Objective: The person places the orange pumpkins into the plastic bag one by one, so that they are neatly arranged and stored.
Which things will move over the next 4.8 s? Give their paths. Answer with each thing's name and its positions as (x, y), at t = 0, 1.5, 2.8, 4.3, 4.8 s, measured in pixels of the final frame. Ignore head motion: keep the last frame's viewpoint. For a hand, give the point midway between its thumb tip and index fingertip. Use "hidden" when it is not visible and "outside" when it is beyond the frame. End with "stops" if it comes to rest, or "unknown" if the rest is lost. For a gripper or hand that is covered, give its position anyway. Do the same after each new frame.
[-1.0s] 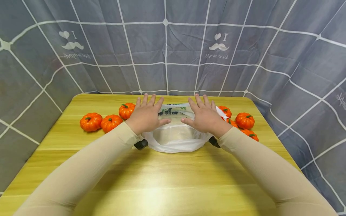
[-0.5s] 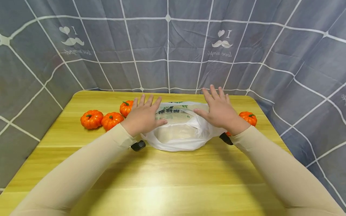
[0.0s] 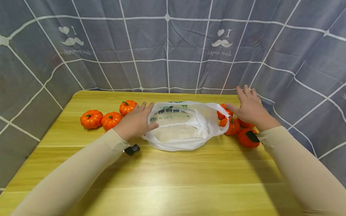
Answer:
small orange pumpkin: (246, 122) (247, 119) (246, 102) (167, 112) (164, 115)
left hand: (154, 114) (151, 120) (149, 115) (151, 116) (151, 117)
right hand: (229, 95) (246, 117) (245, 103) (164, 112) (161, 115)

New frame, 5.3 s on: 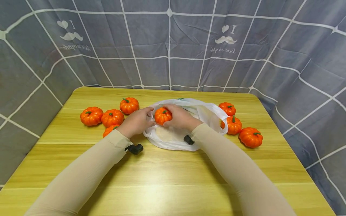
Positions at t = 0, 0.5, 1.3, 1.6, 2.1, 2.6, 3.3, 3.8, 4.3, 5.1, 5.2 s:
small orange pumpkin: (251, 137) (251, 137) (251, 137) (251, 137) (251, 137) (251, 137) (253, 138) (253, 138) (253, 137) (256, 136) (259, 133)
right hand: (161, 115) (160, 115) (167, 112) (187, 101) (230, 107) (247, 125) (245, 136) (245, 136) (245, 136) (249, 133) (252, 129)

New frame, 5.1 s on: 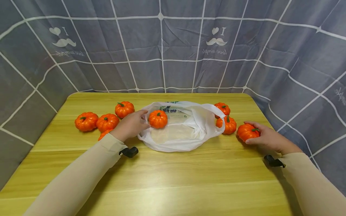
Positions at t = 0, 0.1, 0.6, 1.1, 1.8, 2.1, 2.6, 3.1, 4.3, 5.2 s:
small orange pumpkin: (248, 133) (251, 130) (241, 105) (194, 108) (177, 116) stops
right hand: (243, 131) (246, 127) (235, 104) (189, 107) (173, 116) (172, 116) (171, 118) (172, 116) (173, 116) (199, 98)

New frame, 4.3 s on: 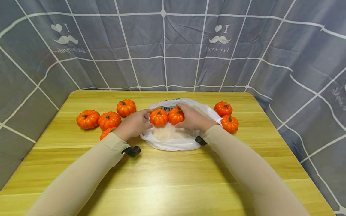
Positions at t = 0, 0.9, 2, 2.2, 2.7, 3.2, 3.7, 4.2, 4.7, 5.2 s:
small orange pumpkin: (229, 124) (229, 124) (229, 124) (229, 124) (229, 124) (228, 123) (228, 124) (228, 124) (234, 114) (215, 103)
right hand: (174, 115) (201, 97) (225, 120) (225, 122) (225, 123) (225, 123) (225, 123) (225, 124) (231, 113) (213, 102)

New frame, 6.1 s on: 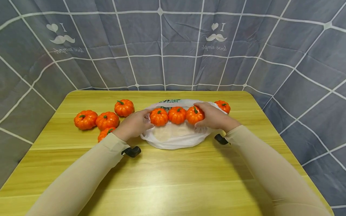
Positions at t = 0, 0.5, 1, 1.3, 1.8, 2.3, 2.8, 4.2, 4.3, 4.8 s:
right hand: (193, 115) (194, 112) (194, 112) (196, 112) (196, 112) (196, 111) (211, 93) (217, 104) stops

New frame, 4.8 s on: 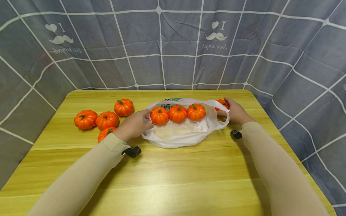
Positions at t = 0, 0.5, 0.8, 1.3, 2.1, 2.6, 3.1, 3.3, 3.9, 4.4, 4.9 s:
small orange pumpkin: (222, 106) (223, 106) (223, 106) (222, 106) (226, 100) (228, 84) (199, 92) (187, 100) (171, 116) (165, 125) (163, 129)
right hand: (219, 104) (219, 105) (219, 105) (219, 106) (225, 99) (226, 82) (197, 91) (185, 98) (168, 114) (163, 123) (162, 128)

